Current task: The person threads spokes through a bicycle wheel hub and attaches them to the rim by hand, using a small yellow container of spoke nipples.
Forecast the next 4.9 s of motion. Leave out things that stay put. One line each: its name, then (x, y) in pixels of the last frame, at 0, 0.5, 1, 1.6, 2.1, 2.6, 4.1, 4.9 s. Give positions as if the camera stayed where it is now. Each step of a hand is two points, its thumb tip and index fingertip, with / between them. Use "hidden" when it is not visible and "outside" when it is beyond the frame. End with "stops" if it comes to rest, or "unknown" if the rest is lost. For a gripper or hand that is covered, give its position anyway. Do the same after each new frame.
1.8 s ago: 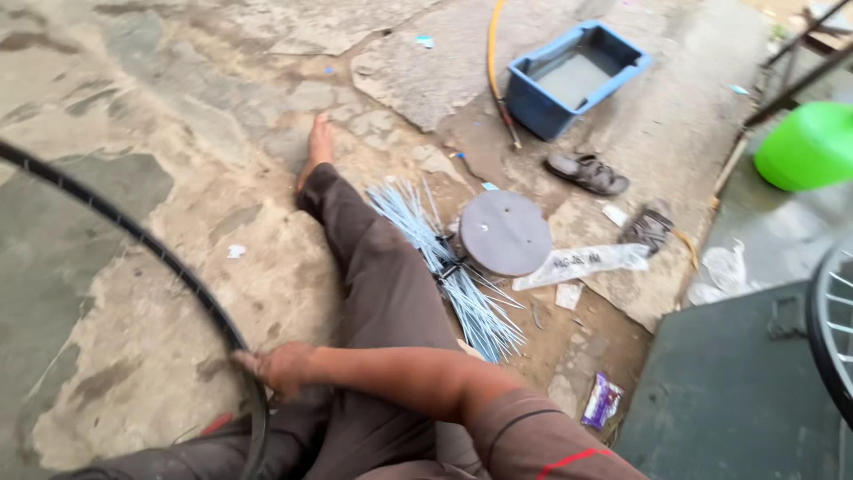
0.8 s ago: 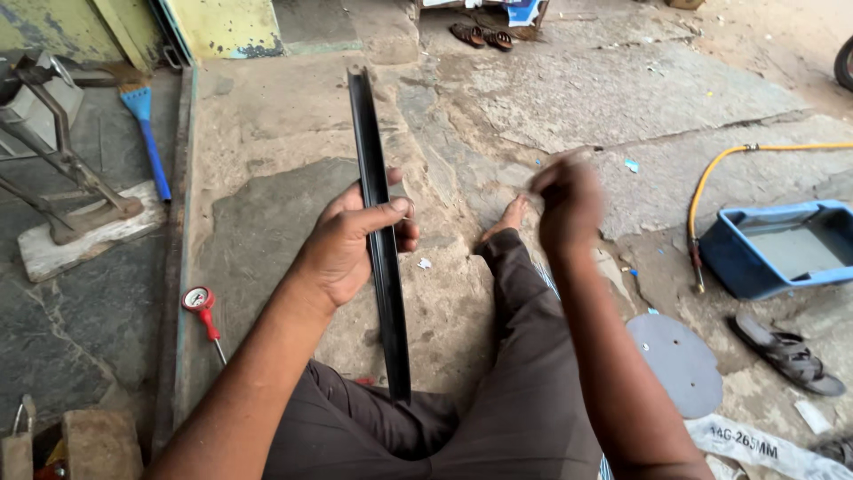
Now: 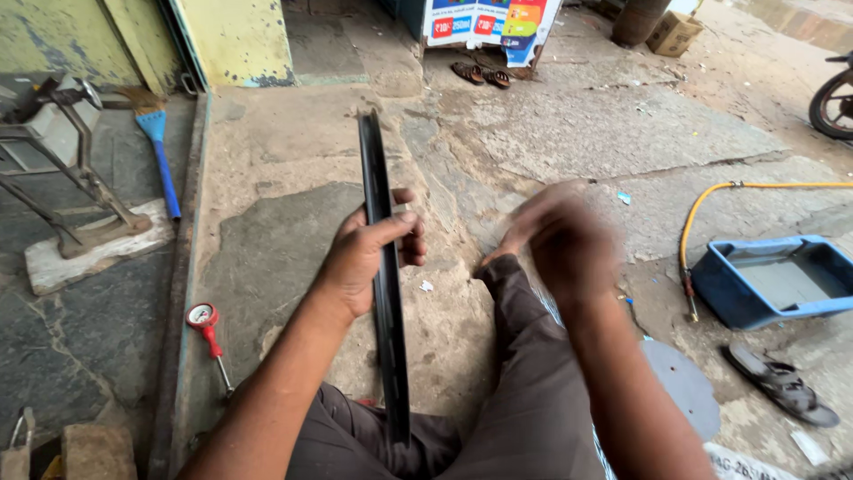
black bicycle rim: (385, 273) (382, 251) (360, 285) (367, 280) (367, 280) (367, 280) (339, 303) (333, 298)
black wheel hub with spokes: (609, 401) (609, 401) hidden hidden hidden hidden (604, 400) (680, 419)
red tyre pressure gauge: (208, 331) (208, 331) (208, 331) (205, 330) (125, 350) (145, 364) stops
small red-handled screwdriver: (365, 401) (365, 401) (365, 401) (412, 403) (450, 405) hidden (455, 411) (455, 411)
left hand: (409, 218)/(411, 195) (378, 207)/(385, 187) (274, 341)/(276, 343) (219, 373)/(211, 373) (134, 389)/(128, 385) (274, 324)/(267, 312) (405, 400)/(402, 391) (368, 410)/(367, 403)
right hand: (560, 214)/(540, 219) (375, 431)/(377, 421) (402, 375)/(399, 368) (374, 404)/(358, 392) (456, 393)/(456, 391) (417, 386)/(407, 364) (618, 435)/(629, 429) (750, 450)/(741, 431)

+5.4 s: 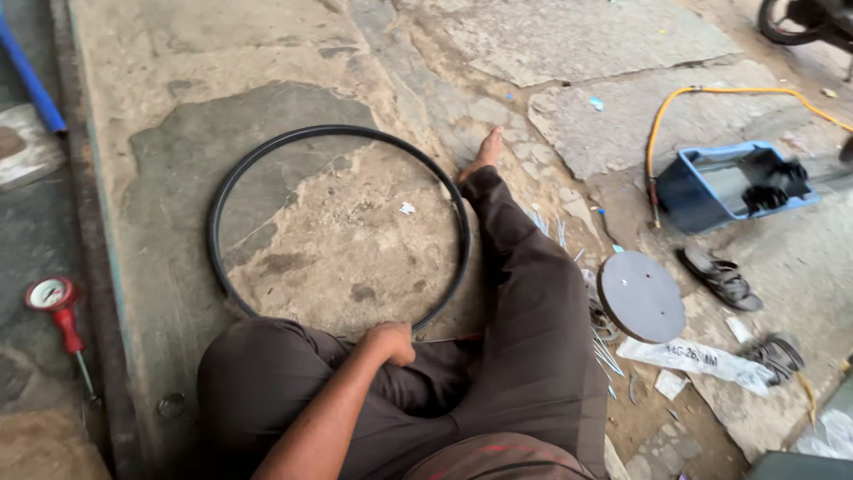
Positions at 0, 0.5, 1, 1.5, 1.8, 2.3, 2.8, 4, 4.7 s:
black wheel hub with spokes: (776, 187) (427, 125) (363, 189) (346, 196) (351, 195) (355, 200) (356, 199) (358, 198) (351, 200)
left hand: (402, 352)/(402, 335) (453, 264)/(465, 229) (303, 153)/(313, 159) (328, 154)/(329, 165) (334, 177)/(331, 182) (364, 221)/(361, 223) (360, 226)/(358, 226) (347, 216)/(343, 203) (350, 233)/(347, 235)
right hand: (565, 144)/(552, 112) (504, 126)/(475, 70) (411, 216)/(397, 198) (390, 255)/(392, 245) (389, 261)/(389, 251) (384, 268)/(384, 266) (399, 219)/(392, 213) (383, 249)/(382, 253) (384, 242)/(383, 248)

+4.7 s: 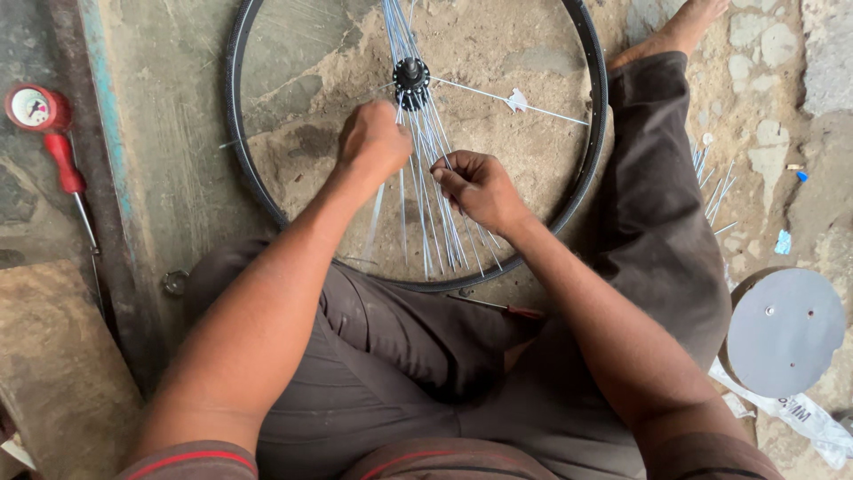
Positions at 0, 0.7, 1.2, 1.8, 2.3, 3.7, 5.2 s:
black bicycle rim: (414, 104) (414, 104) (414, 104) (414, 104) (414, 104) (410, 58) (406, 100)
black wheel hub with spokes: (411, 80) (417, 82) (424, 77) (419, 79) (421, 74) (422, 19) (423, 60)
left hand: (396, 132)/(391, 133) (387, 125)/(380, 107) (449, 135)/(445, 138) (446, 137)/(451, 134) (392, 122)/(399, 82) (498, 179)/(494, 187) (456, 205)/(456, 194)
right hand: (437, 174)/(435, 180) (436, 171)/(436, 185) (457, 159)/(460, 163) (430, 191)/(463, 137) (464, 166)/(459, 148) (552, 200)/(558, 197) (542, 223)/(544, 203)

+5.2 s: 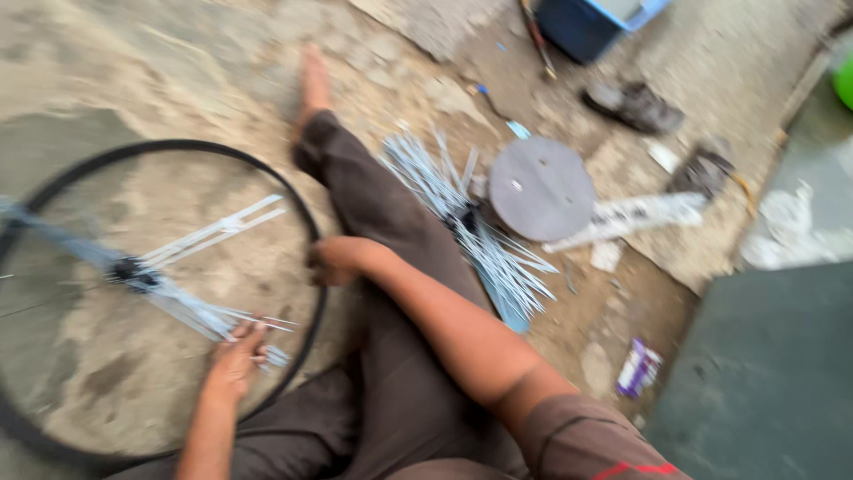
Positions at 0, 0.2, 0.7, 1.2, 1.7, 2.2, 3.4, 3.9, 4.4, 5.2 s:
black bicycle rim: (147, 304) (168, 287) (167, 298) stops
black wheel hub with spokes: (133, 273) (135, 254) (134, 264) (112, 297) (119, 291) (59, 289) (104, 263) (48, 221) (150, 267) (143, 246)
yellow container of spoke nipples: outside outside outside outside outside outside outside outside outside (234, 276)
left hand: (262, 326)/(264, 316) (268, 308)/(269, 298) (272, 302)/(276, 289) (272, 304)/(278, 304) (258, 290)/(264, 287) (216, 275)/(226, 269) (215, 260)/(221, 258) (248, 266)/(253, 265) (251, 289)/(258, 278) (251, 292)/(254, 281)
right hand: (313, 285)/(308, 271) (320, 268)/(331, 260) (280, 322)/(278, 309) (270, 335)/(273, 330) (259, 326)/(274, 324) (227, 329)/(231, 318) outside outside outside (292, 289)/(279, 274)

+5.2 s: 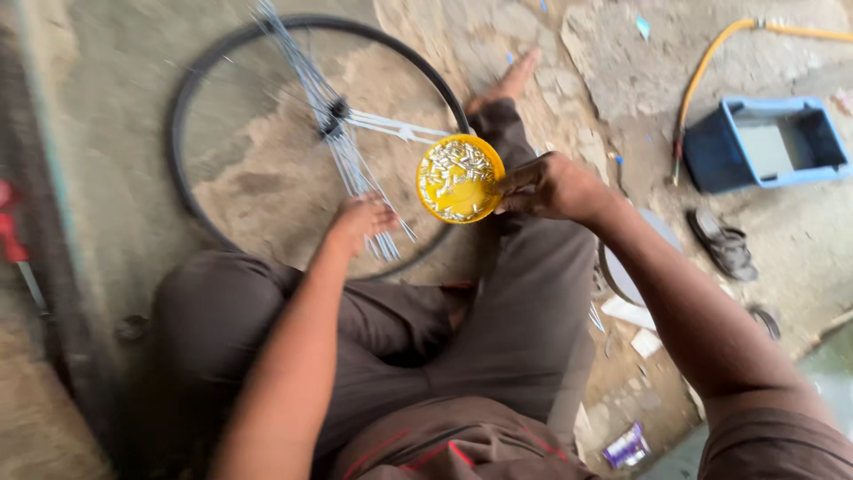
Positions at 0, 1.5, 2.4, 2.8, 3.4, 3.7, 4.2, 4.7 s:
black bicycle rim: (321, 149) (354, 166) (333, 132) (317, 69) (296, 43) (412, 211) (422, 188) (418, 214)
black wheel hub with spokes: (333, 117) (348, 139) (339, 127) (337, 126) (342, 132) (340, 133) (339, 133) (347, 141)
yellow container of spoke nipples: (460, 179) (476, 238) stops
left hand: (383, 206)/(387, 199) (412, 208)/(416, 198) (419, 194)/(421, 193) (419, 184)/(420, 183) (420, 188)/(423, 186) (422, 190)/(425, 187) (429, 177)/(434, 174) (432, 178)/(436, 177)
right hand: (510, 214)/(503, 198) (471, 184)/(477, 198) (459, 132)/(461, 154) (489, 116)/(485, 141) (516, 122)/(508, 145) (536, 120)/(519, 142) (573, 124)/(545, 142) (565, 110)/(543, 135)

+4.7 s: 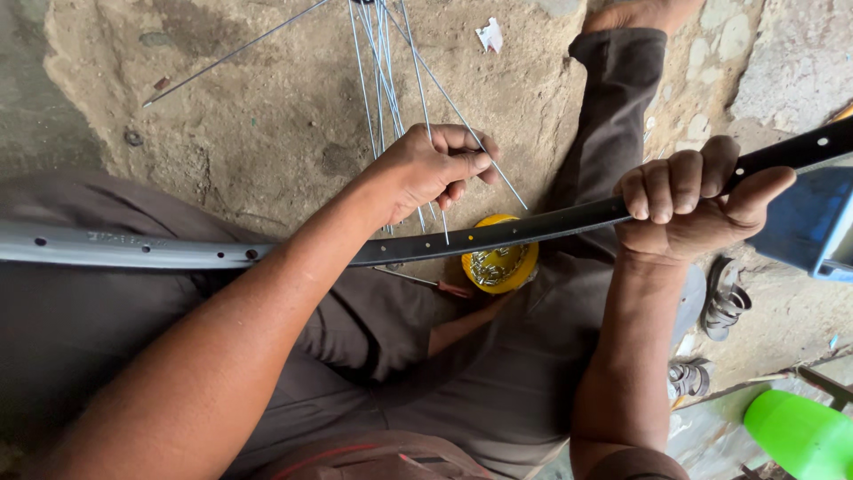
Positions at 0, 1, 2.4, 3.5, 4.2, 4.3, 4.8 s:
black bicycle rim: (440, 244) (431, 201) (437, 203) (443, 215) (426, 225) (424, 225) (354, 208)
black wheel hub with spokes: (373, 13) (408, 105) (415, 105) (413, 106) (410, 109) (410, 110) (403, 98)
left hand: (487, 160)/(494, 157) (520, 125)/(528, 128) (518, 129)/(531, 128) (495, 155)/(495, 149) (491, 163)/(492, 153) (489, 165)/(493, 155) (471, 160)/(477, 162)
right hand: (792, 179)/(715, 196) (778, 239)/(780, 269) (736, 225)/(697, 228) (728, 151)/(670, 186) (707, 117)/(662, 170) (696, 105)/(658, 165) (580, 86)/(586, 120)

